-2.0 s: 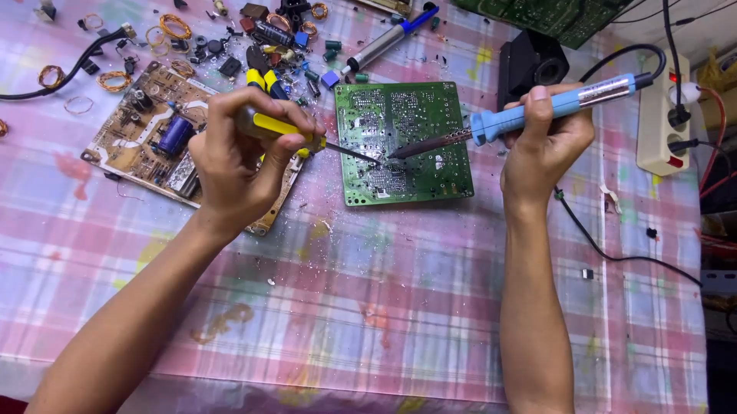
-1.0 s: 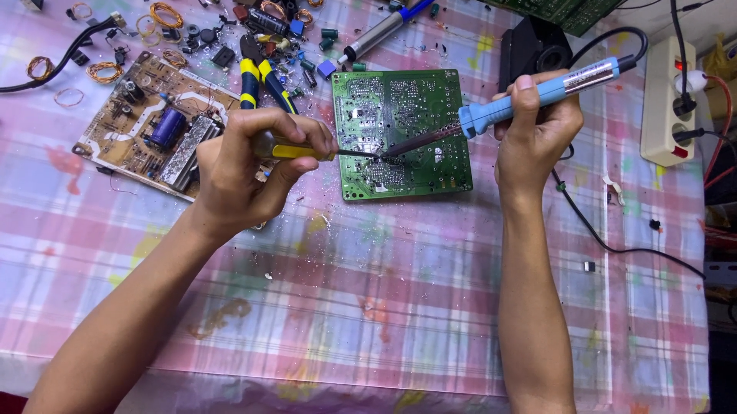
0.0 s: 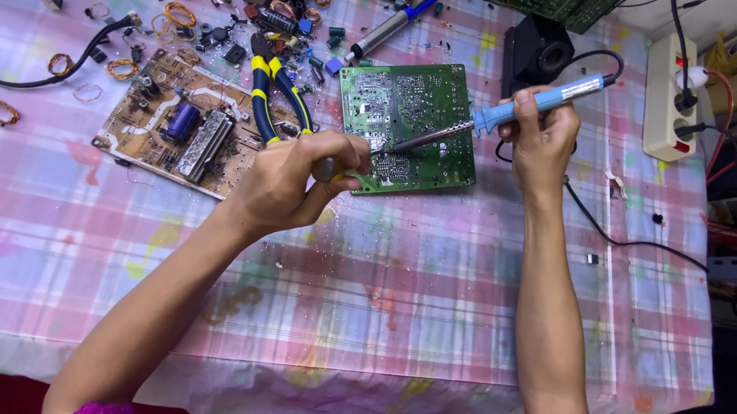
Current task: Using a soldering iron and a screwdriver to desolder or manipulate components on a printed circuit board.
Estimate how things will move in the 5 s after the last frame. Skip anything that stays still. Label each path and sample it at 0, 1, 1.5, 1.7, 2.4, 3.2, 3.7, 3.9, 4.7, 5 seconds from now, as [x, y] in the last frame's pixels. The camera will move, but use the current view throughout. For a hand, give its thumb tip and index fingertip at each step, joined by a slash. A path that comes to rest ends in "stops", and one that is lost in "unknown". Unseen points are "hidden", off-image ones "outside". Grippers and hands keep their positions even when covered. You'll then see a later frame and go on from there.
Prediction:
blue soldering iron: [502, 114] [508, 141] [506, 142] [505, 142] [477, 114] [509, 148] [506, 152] [506, 152] [500, 154] [500, 155]
left hand: [366, 177]/[359, 159] [361, 169]/[353, 146] [364, 171]/[357, 146] [366, 174]/[358, 148] [365, 180]/[363, 156] [370, 172]/[365, 148] stops
right hand: [522, 88]/[515, 97] [539, 116]/[527, 127] [540, 118]/[525, 128] [535, 117]/[522, 127] [488, 82]/[499, 89] [549, 130]/[533, 142] [543, 132]/[531, 141] [545, 133]/[533, 142] [537, 135]/[529, 144] [536, 136]/[528, 145]

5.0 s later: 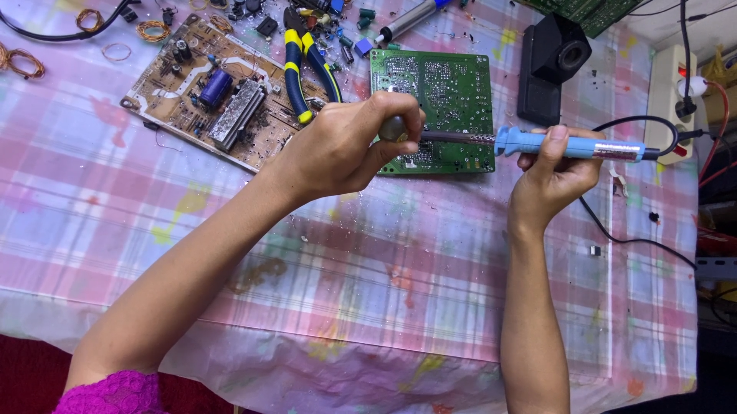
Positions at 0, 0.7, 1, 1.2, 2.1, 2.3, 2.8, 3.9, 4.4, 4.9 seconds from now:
yellow-handled screwdriver: [397, 131] [397, 130] [397, 131] [396, 130] [398, 132] [399, 132] [399, 132] [403, 150] [390, 144] [391, 151]
left hand: [417, 143]/[420, 119] [412, 144]/[412, 118] [414, 146]/[413, 119] [413, 145]/[411, 119] [415, 147]/[412, 118] [416, 147]/[413, 119] [415, 146]/[413, 121] [426, 161]/[425, 138] [416, 156]/[407, 135] [415, 160]/[406, 139]
right hand: [567, 124]/[556, 134] [559, 135]/[553, 145] [562, 135]/[555, 145] [568, 135]/[561, 145] [565, 133]/[557, 144] [566, 132]/[560, 144] [565, 128]/[557, 140] [558, 123]/[545, 130] [554, 120]/[538, 133] [551, 123]/[535, 133]

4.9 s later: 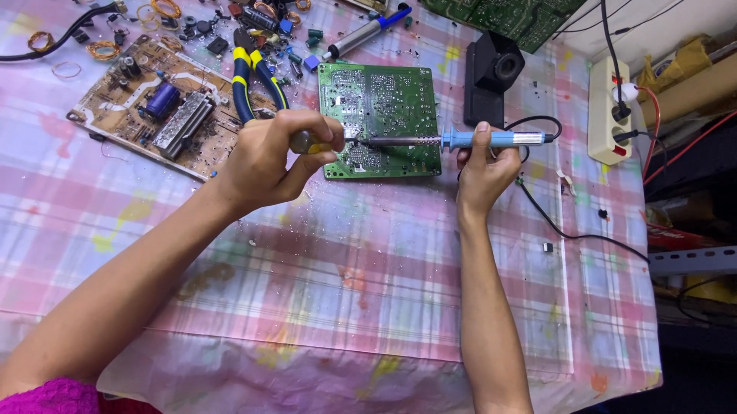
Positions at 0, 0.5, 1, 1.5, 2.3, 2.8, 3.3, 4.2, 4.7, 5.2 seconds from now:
blue soldering iron: [463, 139] [462, 145] [463, 149] [458, 149] [421, 104] [418, 106] [416, 100] [405, 94] [408, 93] [495, 142]
yellow-handled screwdriver: [316, 145] [313, 139] [313, 140] [312, 140] [310, 126] [315, 131] [316, 140] [281, 124] [268, 112] [295, 112]
left hand: [340, 153]/[329, 134] [335, 146]/[326, 128] [333, 147]/[327, 128] [334, 148]/[328, 128] [327, 136]/[319, 108] [331, 140]/[324, 117] [335, 152]/[324, 130] [305, 134]/[291, 108] [289, 122]/[275, 95] [343, 153]/[350, 150]
right hand: [483, 123]/[472, 134] [484, 129]/[478, 136] [490, 137]/[484, 143] [481, 134]/[477, 142] [401, 96]/[419, 99] [400, 94]/[418, 99] [397, 86]/[415, 87] [387, 78]/[408, 83] [394, 71]/[411, 78] [521, 141]/[516, 145]

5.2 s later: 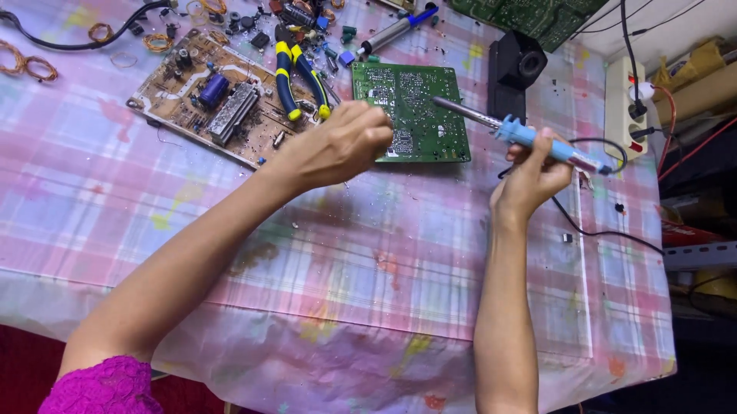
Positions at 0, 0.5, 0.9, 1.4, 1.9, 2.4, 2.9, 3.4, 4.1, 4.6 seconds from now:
blue soldering iron: [522, 135] [546, 145] [563, 147] [560, 147] [575, 155] [567, 151] [553, 148] [546, 147] [530, 146] [491, 157]
yellow-handled screwdriver: [339, 102] [337, 118] [323, 97] [325, 98] [355, 113] [352, 129] [325, 113] [332, 118] [355, 105] [359, 110]
square green circuit board: [409, 112] [413, 113] [425, 104] [429, 106] [437, 110] [425, 110] stops
left hand: [381, 142]/[389, 139] [383, 166]/[378, 164] [384, 117]/[371, 127] [390, 124]/[375, 130] [387, 95]/[362, 98] [379, 103]/[371, 115] [366, 133]/[366, 143] [371, 140]/[370, 148] [364, 110]/[348, 91] [375, 109]/[354, 94]
right hand: [548, 133]/[542, 138] [572, 145]/[565, 145] [588, 152]/[580, 154] [586, 151]/[578, 152] [595, 164]/[594, 161] [591, 160]/[586, 159] [578, 154]/[573, 157] [572, 151]/[565, 152] [554, 147]/[550, 149] [515, 148]/[509, 156]

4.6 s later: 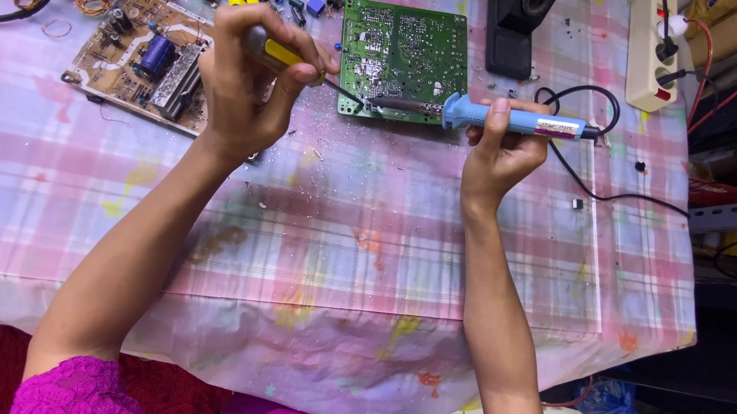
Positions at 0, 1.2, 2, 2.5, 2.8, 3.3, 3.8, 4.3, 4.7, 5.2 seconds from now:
blue soldering iron: [478, 114] [470, 116] [477, 92] [465, 125] [470, 123] [471, 122] [486, 89] [484, 89] [481, 98] [479, 102]
yellow-handled screwdriver: [293, 61] [324, 109] [329, 108] [313, 121] [317, 127] [321, 138] [323, 142] [319, 137] stops
left hand: [312, 58]/[283, 39] [353, 117]/[327, 98] [367, 112]/[350, 100] [349, 124]/[331, 113] [347, 129]/[328, 120] [355, 137]/[334, 133] [360, 145]/[340, 140] [354, 139]/[335, 132] stops
right hand: [506, 101]/[501, 112] [491, 101]/[489, 111] [492, 68]/[486, 83] [474, 117]/[473, 119] [483, 112]/[481, 118] [487, 110]/[483, 114] [506, 59]/[492, 84] [507, 60]/[491, 84] [496, 76]/[489, 85] [501, 78]/[493, 92]

